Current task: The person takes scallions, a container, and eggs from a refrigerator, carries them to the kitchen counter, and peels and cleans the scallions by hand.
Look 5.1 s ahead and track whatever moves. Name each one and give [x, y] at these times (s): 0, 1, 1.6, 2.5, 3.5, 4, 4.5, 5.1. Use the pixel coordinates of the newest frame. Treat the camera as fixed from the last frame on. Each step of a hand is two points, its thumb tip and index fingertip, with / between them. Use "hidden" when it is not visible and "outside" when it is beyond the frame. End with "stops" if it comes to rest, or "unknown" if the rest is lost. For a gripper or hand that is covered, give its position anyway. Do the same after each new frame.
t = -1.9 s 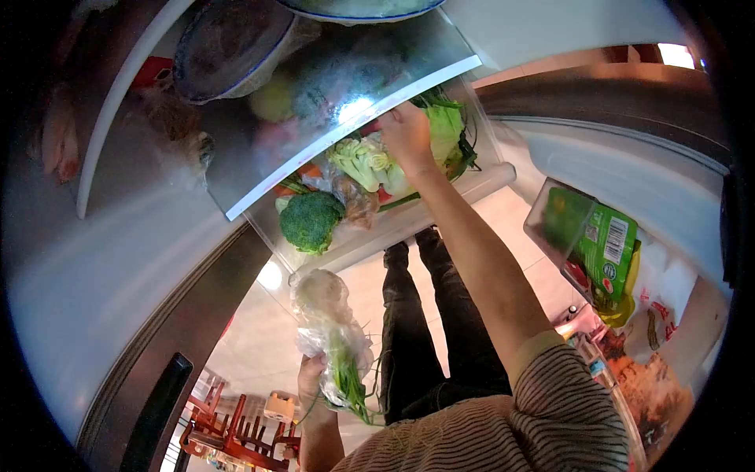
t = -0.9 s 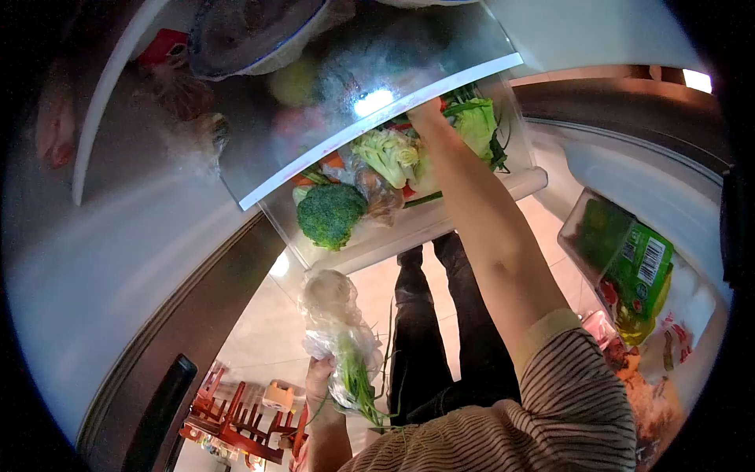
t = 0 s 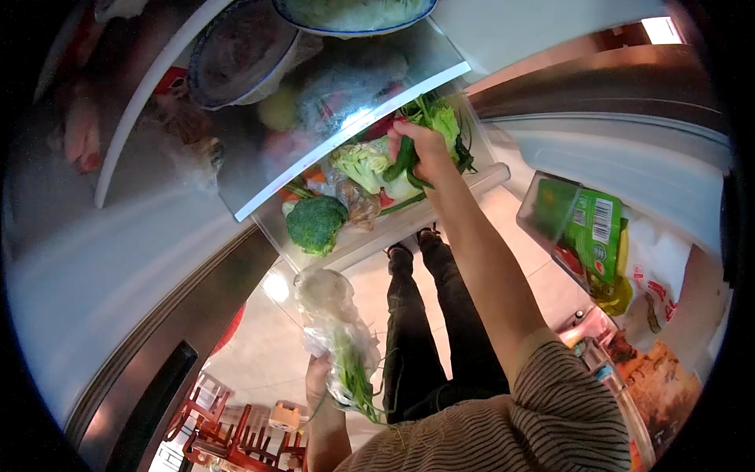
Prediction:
scallions in a clear plastic bag: [340, 346] [330, 336] [340, 351] hidden [365, 338] [359, 321] [324, 359] [304, 381]
clear vegetable drawer: [377, 195] [377, 195] [377, 195] [370, 186] [327, 117] [305, 120] stops
left hand: [322, 354]/[351, 330] [318, 345]/[340, 316] [328, 361]/[339, 330] unknown
right hand: [397, 123]/[393, 126] [370, 97]/[380, 94] [368, 112]/[369, 105] [386, 213]/[382, 218] [359, 159]/[353, 149] [264, 174]/[257, 171] unknown

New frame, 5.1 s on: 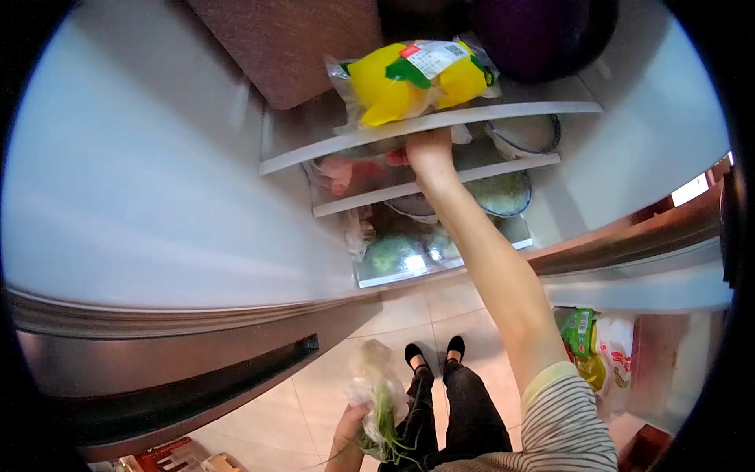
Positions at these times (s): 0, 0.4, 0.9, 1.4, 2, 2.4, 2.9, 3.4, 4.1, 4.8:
scallions in a clear plastic bag: [380, 401] [389, 401] [377, 402] [382, 398] [393, 399] [396, 396] [354, 404] [367, 393] [376, 319] [413, 403]
food container with pink lid: hidden hidden hidden hidden hidden hidden [316, 122] [329, 141] [355, 179] [378, 358]
plastic-wrapped plate of leftovers: [372, 147] [376, 168] [384, 147] [454, 134] [519, 127] [530, 135] stops
left hand: [371, 405]/[378, 388] [382, 404]/[387, 387] [368, 404]/[377, 387] [375, 402]/[384, 387] [385, 399]/[395, 386] [385, 397]/[396, 390] [343, 407]/[358, 397] [358, 395]/[374, 388] [365, 318]/[366, 305] [374, 376]/[376, 350]
right hand: [400, 116]/[406, 108] [429, 170]/[434, 138] [409, 99]/[411, 89] [503, 132]/[492, 131] [567, 143]/[553, 141] [445, 202]/[437, 193] [351, 91]/[366, 82] [348, 86]/[361, 81] [392, 173]/[399, 153] [457, 342]/[436, 339]

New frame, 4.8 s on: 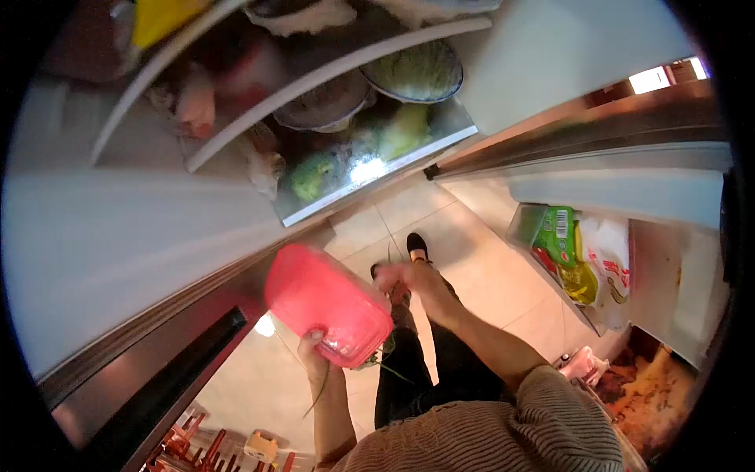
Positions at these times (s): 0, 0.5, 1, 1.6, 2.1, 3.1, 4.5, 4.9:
scallions in a clear plastic bag: [374, 353] hidden hidden hidden [377, 298] [369, 292] hidden [398, 415]
food container with pink lid: [327, 304] [360, 327] [373, 327] [385, 336] [406, 333] [394, 327] [379, 324] [369, 346]
white egg: hidden hidden hidden hidden hidden hidden [399, 229] [384, 365]
left hand: [319, 333]/[316, 299] [352, 337]/[350, 318] [366, 337]/[362, 323] [376, 346]/[374, 333] [395, 342]/[391, 333] [384, 331]/[384, 325] [373, 345]/[367, 326] [383, 389]/[369, 354]
right hand: [402, 272]/[379, 272] [390, 183]/[386, 183] [391, 200]/[388, 201] [413, 213]/[413, 217] [402, 185]/[411, 163] [414, 181]/[416, 173] [392, 239]/[393, 226] [387, 380]/[379, 353]

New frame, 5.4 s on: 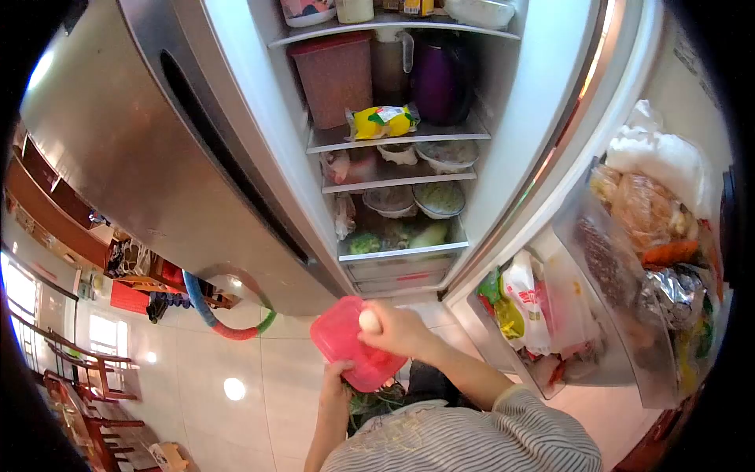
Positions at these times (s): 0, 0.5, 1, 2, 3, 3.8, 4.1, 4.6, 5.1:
scallions in a clear plastic bag: [368, 401] [331, 416] [382, 448] outside outside [89, 418] [70, 375] [57, 338] [51, 319]
food container with pink lid: [354, 342] [311, 366] [362, 399] outside outside [81, 399] [66, 361] [54, 330] [49, 315]
white egg: [369, 321] hidden hidden hidden hidden [87, 374] [75, 338] [54, 306] [53, 289]
light brown egg: hidden hidden hidden hidden hidden hidden hidden [55, 308] [54, 290]
refrigerator door: [619, 277] [619, 277] [626, 246] [636, 282] outside hidden hidden hidden hidden
left hand: [351, 361]/[347, 338] [304, 387]/[299, 366] [354, 421]/[352, 401] outside outside [82, 409]/[86, 405] [66, 369]/[68, 366] [54, 335]/[56, 333] [49, 318]/[51, 318]
right hand: [362, 336]/[367, 304] [455, 369]/[465, 356] [597, 366]/[601, 363] [577, 402]/[584, 394] [233, 469]/[234, 454] [89, 381]/[88, 371] [75, 344]/[76, 336] [54, 310]/[55, 308] [53, 291]/[54, 290]

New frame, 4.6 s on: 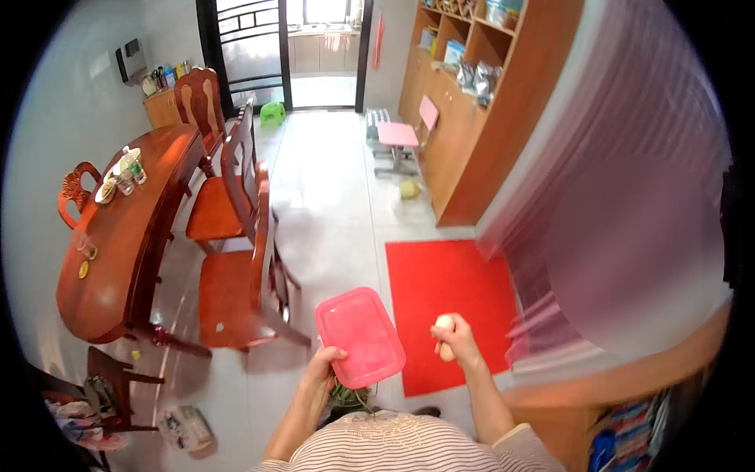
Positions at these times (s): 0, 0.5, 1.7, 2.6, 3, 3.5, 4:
scallions in a clear plastic bag: [348, 395] [348, 180] [322, 62] [315, 44] [313, 39] [325, 32] [342, 29]
food container with pink lid: [360, 337] [351, 152] [322, 58] [319, 39] [311, 37] [328, 31] [345, 28]
white egg: [445, 323] [427, 169] [356, 59] [343, 41] [343, 35] [377, 38] [395, 48]
light brown egg: [447, 352] [429, 182] [357, 62] [344, 42] [343, 36] hidden hidden
left hand: [342, 351]/[348, 333] [343, 156]/[345, 158] [319, 56]/[319, 60] [316, 38]/[317, 40] [310, 35]/[310, 38] [326, 29]/[327, 33] [343, 27]/[344, 29]
right hand: [433, 328]/[439, 323] [420, 169]/[424, 172] [353, 58]/[355, 61] [344, 39]/[343, 41] [344, 33]/[343, 36] [375, 37]/[378, 38] [394, 49]/[398, 48]

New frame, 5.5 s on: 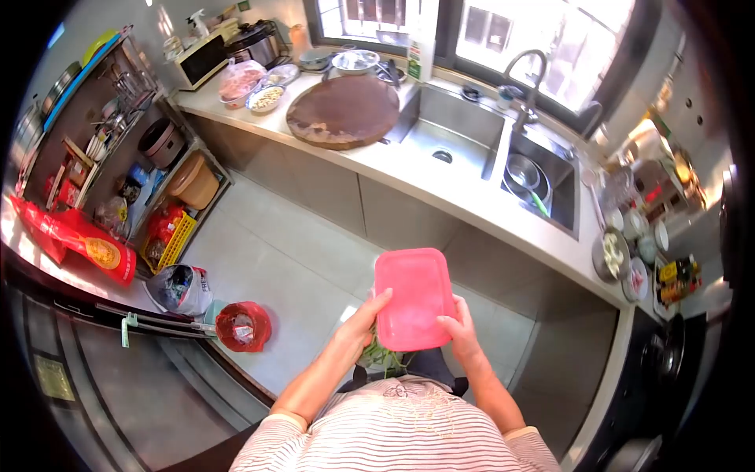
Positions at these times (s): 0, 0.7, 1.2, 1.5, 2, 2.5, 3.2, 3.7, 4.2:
scallions in a clear plastic bag: [380, 354] [255, 183] [233, 119] [232, 118] [226, 121] [214, 116] [226, 98] [279, 92] [376, 134]
food container with pink lid: [414, 299] [285, 158] [263, 128] [269, 126] [269, 125] [262, 125] [252, 97] [247, 102] [247, 102]
left hand: [389, 292]/[400, 290] [247, 167]/[257, 170] [232, 108]/[235, 110] [231, 104]/[231, 107] [225, 107]/[222, 107] [213, 103]/[214, 105] [221, 99]/[227, 97] [274, 83]/[284, 85] [371, 117]/[379, 120]
right hand: [439, 317]/[443, 294] [299, 146]/[302, 142] [265, 122]/[275, 122] [270, 122]/[279, 121] [268, 122]/[277, 121] [257, 124]/[267, 123] [253, 93]/[261, 95] [285, 98]/[294, 97] [400, 142]/[400, 144]

